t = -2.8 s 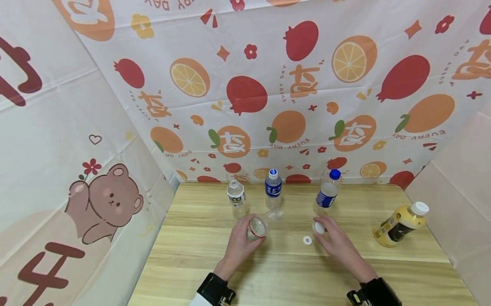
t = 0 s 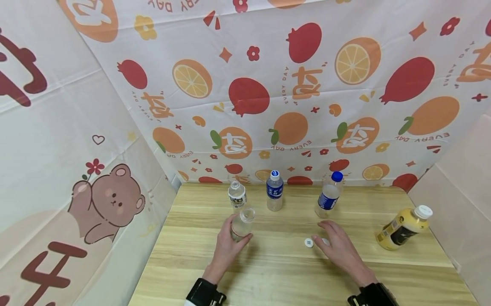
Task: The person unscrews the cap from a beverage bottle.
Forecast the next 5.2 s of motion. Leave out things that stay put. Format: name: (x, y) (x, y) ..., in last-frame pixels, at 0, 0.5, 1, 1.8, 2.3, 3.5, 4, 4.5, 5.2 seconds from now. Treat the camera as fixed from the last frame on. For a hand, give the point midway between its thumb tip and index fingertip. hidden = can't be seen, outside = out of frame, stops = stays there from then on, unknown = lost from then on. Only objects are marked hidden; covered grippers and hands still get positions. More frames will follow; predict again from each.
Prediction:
clear bottle with green label: (242, 225) (225, 220) (218, 214) stops
left hand: (242, 229) (225, 222) (217, 217) (215, 211) (214, 212) (225, 241) (227, 244) (228, 244) (235, 239)
right hand: (316, 233) (318, 234) (317, 234) (315, 235) (313, 233) (284, 191) (274, 183) (272, 184) (278, 183)

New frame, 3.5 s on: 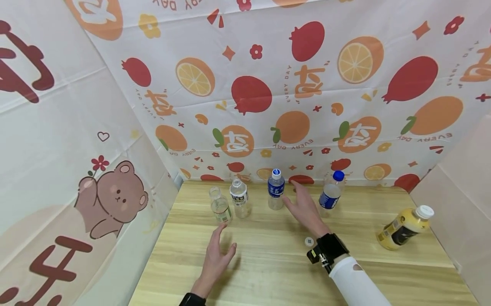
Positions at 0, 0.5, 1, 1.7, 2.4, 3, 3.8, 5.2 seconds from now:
Pocari Sweat bottle with blue label: (276, 190) (276, 190) (275, 191) (280, 190) (290, 201) (289, 209) (286, 215) (279, 222)
white cap with blue logo: (276, 173) (276, 174) (276, 174) (284, 173) (302, 184) (304, 191) (304, 199) (298, 208)
left hand: (226, 238) (228, 241) (230, 242) (236, 236) (258, 223) (275, 218) (285, 214) (279, 224)
right hand: (286, 190) (276, 181) (273, 182) (279, 182) (293, 194) (295, 202) (293, 209) (296, 210)

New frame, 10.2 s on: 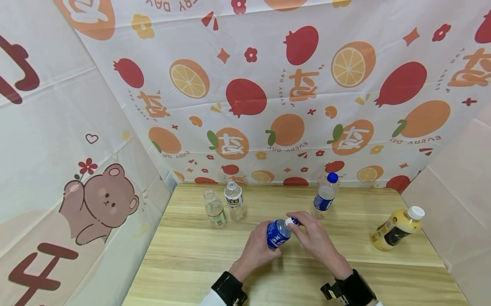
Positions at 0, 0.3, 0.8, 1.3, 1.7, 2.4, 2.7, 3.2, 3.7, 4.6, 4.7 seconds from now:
right hand: (287, 224) (286, 224) (287, 222) (290, 218) (290, 220) (289, 219) (293, 215) (290, 218) stops

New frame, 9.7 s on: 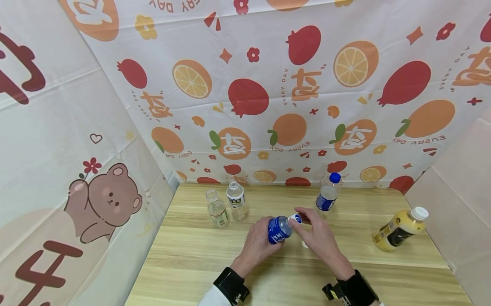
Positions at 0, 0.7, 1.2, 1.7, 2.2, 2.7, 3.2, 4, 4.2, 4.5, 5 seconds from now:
Pocari Sweat bottle with blue label: (276, 231) (276, 232) (276, 233) (276, 233) (276, 234) (276, 234) (271, 232) (263, 233) stops
white cap with blue logo: (296, 219) (296, 221) (296, 222) (296, 223) (296, 223) (296, 223) (301, 221) (297, 233) (295, 233) (294, 237) (292, 242)
left hand: (277, 234) (277, 235) (277, 236) (276, 237) (276, 237) (276, 237) (271, 237) (263, 237) stops
right hand: (292, 219) (293, 222) (292, 223) (291, 225) (290, 224) (292, 226) (296, 224) (293, 236) (291, 238) (290, 241) (289, 247)

